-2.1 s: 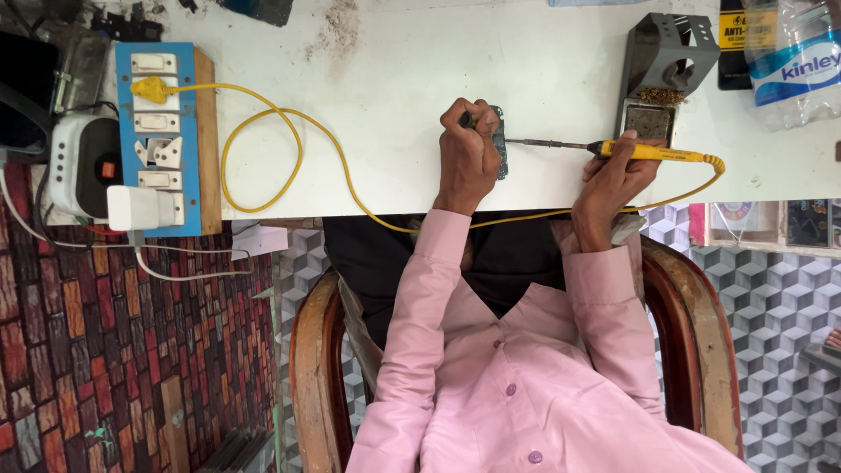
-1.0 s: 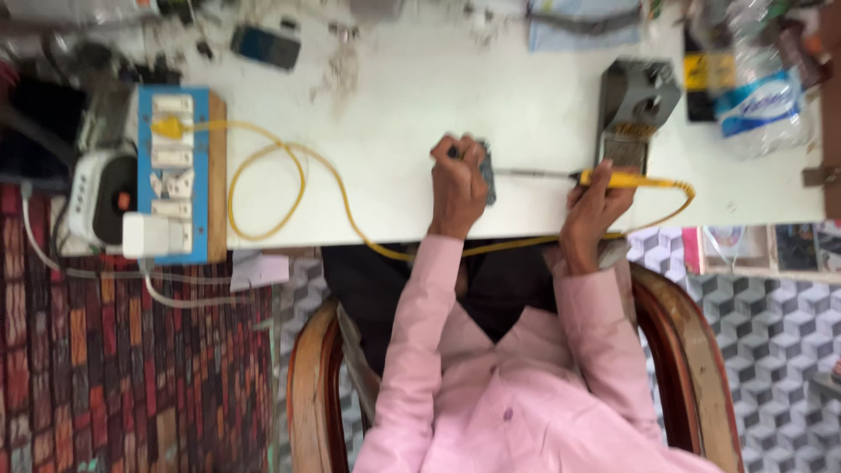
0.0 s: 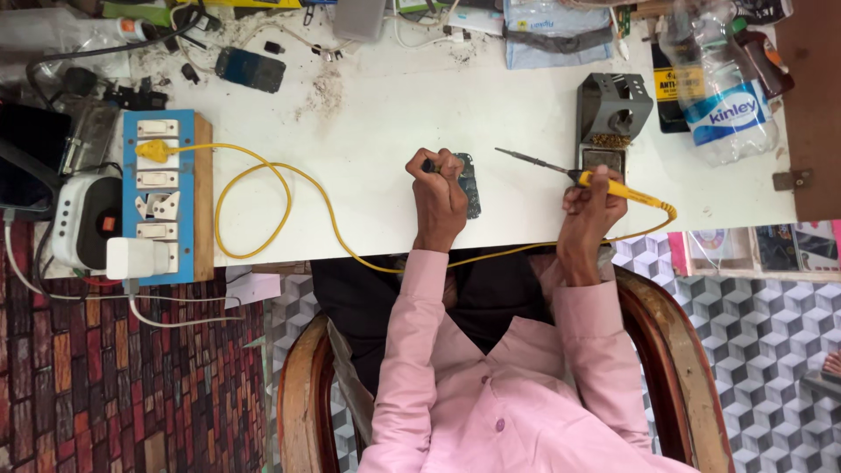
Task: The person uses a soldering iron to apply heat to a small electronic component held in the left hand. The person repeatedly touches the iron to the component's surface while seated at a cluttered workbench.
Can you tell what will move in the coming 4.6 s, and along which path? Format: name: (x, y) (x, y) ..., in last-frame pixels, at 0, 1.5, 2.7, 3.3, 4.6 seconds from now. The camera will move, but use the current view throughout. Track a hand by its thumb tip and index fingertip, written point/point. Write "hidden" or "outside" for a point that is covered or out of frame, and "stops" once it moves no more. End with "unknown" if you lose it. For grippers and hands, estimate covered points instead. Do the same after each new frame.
yellow soldering iron: (595, 181) (579, 190) stops
right hand: (604, 169)/(593, 177) (583, 178)/(584, 186) stops

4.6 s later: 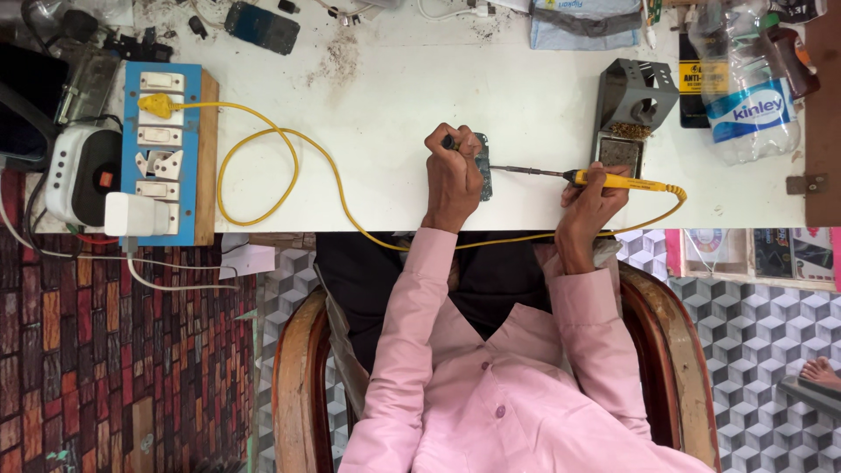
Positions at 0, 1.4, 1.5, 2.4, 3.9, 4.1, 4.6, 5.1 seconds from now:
yellow soldering iron: (593, 179) (594, 181) (593, 181) (595, 177) (592, 183) (609, 191) (675, 205) (632, 184)
right hand: (597, 164)/(598, 176) (603, 164)/(602, 178) (601, 162)/(600, 178) (601, 164)/(600, 178) (597, 165)/(595, 179) (619, 175)/(615, 191) (688, 211)/(681, 200) (657, 172)/(639, 184)

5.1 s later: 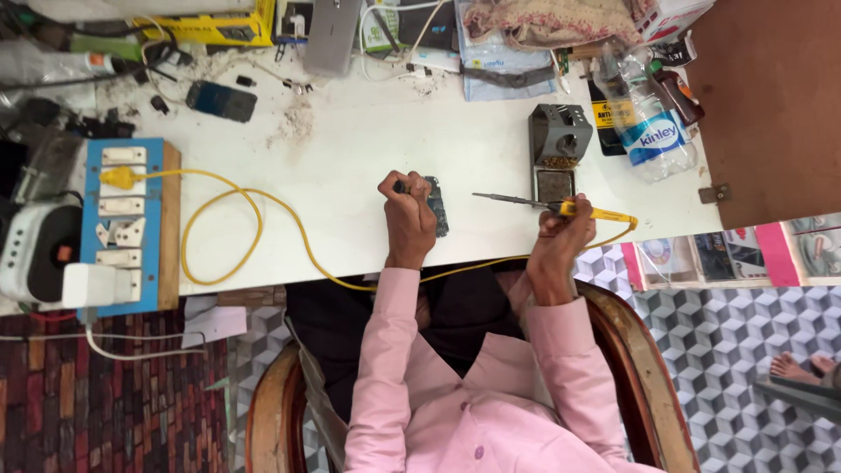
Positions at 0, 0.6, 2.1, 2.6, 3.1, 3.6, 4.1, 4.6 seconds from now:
yellow soldering iron: (568, 208) (545, 208) (540, 205) stops
right hand: (586, 195)/(573, 207) (551, 194)/(543, 201) (547, 190)/(540, 199) stops

